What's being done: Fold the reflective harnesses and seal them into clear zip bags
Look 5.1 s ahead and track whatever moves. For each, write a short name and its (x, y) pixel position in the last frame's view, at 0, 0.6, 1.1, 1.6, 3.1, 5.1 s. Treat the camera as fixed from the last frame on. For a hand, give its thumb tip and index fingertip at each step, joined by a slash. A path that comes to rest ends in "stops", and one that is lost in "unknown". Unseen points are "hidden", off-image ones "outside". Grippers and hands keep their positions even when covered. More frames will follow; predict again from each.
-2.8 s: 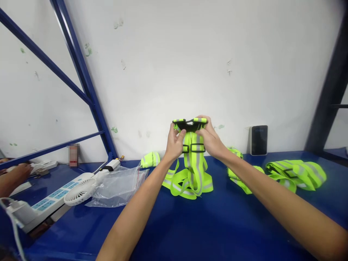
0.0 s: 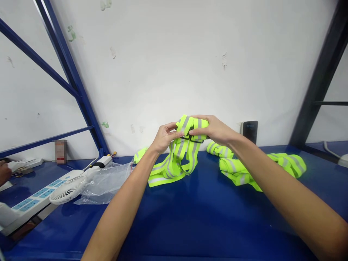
neon yellow reflective harness: (182, 146) (192, 138) (192, 140) (200, 133) (214, 120) (201, 127)
left hand: (185, 133)/(185, 126) (182, 132)/(182, 129) (187, 137)/(186, 137) (183, 143)/(193, 139) (176, 134)/(176, 131) (202, 137)/(197, 132)
right hand: (189, 133)/(183, 119) (194, 120)/(198, 108) (202, 114)/(207, 102) (211, 109)/(217, 96) (230, 100)/(240, 88) (209, 106)/(212, 90)

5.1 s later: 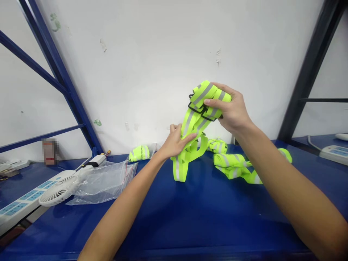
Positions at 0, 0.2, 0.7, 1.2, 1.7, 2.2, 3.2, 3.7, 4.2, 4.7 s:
neon yellow reflective harness: (196, 123) (200, 121) (199, 129) (195, 132) (177, 175) (177, 182) (169, 157) (181, 136) (192, 130) (202, 118)
left hand: (197, 133)/(192, 129) (197, 133)/(200, 128) (202, 137)/(202, 129) (199, 138)/(197, 140) (185, 154)/(183, 155) (175, 136)/(180, 156) (176, 155)/(175, 144) (181, 173)/(181, 166) (174, 159)/(178, 156) (180, 162)/(176, 153)
right hand: (203, 102)/(206, 86) (210, 99)/(212, 81) (210, 98)/(209, 92) (201, 107)/(202, 92) (188, 149)/(173, 146) (179, 149)/(168, 127) (169, 138)/(170, 133) (184, 121)/(187, 115) (199, 108)/(204, 103) (208, 101)/(215, 98)

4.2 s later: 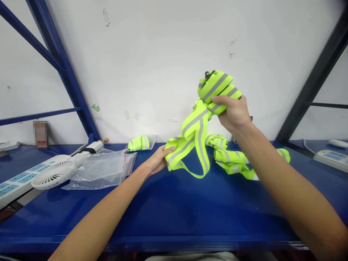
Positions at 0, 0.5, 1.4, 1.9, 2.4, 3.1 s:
neon yellow reflective harness: (200, 122) (210, 110) (182, 133) (187, 137) (186, 135) (192, 134)
left hand: (178, 150)/(181, 148) (181, 155)/(178, 145) (185, 155)/(176, 131) (187, 149)/(184, 137) (182, 148)/(179, 135) (183, 155)/(179, 161)
right hand: (210, 99)/(217, 93) (219, 93)/(227, 90) (183, 124)/(181, 117) (188, 118)/(188, 111) (185, 119)/(188, 113) (189, 122)/(193, 117)

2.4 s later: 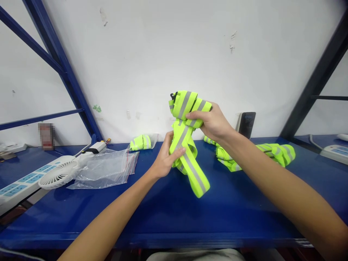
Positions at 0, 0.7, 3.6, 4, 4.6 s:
left hand: (184, 146)/(180, 133) (185, 153)/(181, 159) (186, 151)/(179, 149) (185, 148)/(182, 154) (182, 147)/(178, 143)
right hand: (186, 116)/(188, 111) (189, 119)/(194, 115) (194, 121)/(192, 119) (196, 121)/(195, 117) (184, 126)/(184, 126)

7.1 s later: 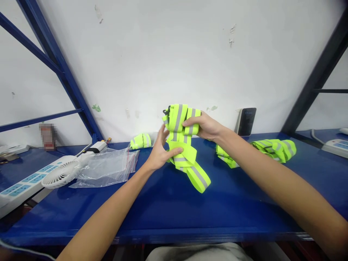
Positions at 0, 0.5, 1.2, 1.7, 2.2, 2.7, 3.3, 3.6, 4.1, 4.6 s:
neon yellow reflective harness: (183, 140) (182, 142) (180, 153) (184, 157) (179, 146) (178, 133) (177, 128) (177, 126) (175, 139) (169, 155)
left hand: (183, 149)/(172, 126) (184, 146)/(183, 140) (180, 145)/(178, 137) (182, 147)/(182, 142) (177, 143)/(178, 136) (177, 155)/(184, 133) (173, 138)/(174, 139) (170, 138)/(164, 141) (175, 144)/(176, 146) unknown
right hand: (182, 126)/(179, 119) (180, 127)/(177, 123) (185, 140)/(168, 141) (194, 151)/(174, 142) (175, 140)/(169, 127) (177, 127)/(179, 116) (179, 123)/(181, 110) (178, 122)/(176, 111) (175, 131)/(172, 117) (178, 152)/(164, 148)

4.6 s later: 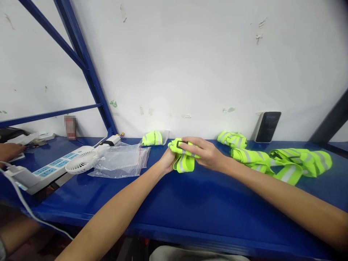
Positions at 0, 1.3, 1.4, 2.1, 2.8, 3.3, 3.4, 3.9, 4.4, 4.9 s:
neon yellow reflective harness: (183, 154) (204, 158) (205, 162) (203, 165) (201, 162) (202, 160) (203, 159) (199, 166) (201, 169) (216, 164)
right hand: (193, 152)/(179, 147) (208, 166)/(200, 149) (205, 170)/(196, 154) (197, 175)/(197, 164) (196, 175)/(197, 140) (198, 169)/(200, 141) (199, 168)/(199, 143) (206, 169)/(193, 161) (205, 174)/(194, 164) (215, 169)/(211, 157)

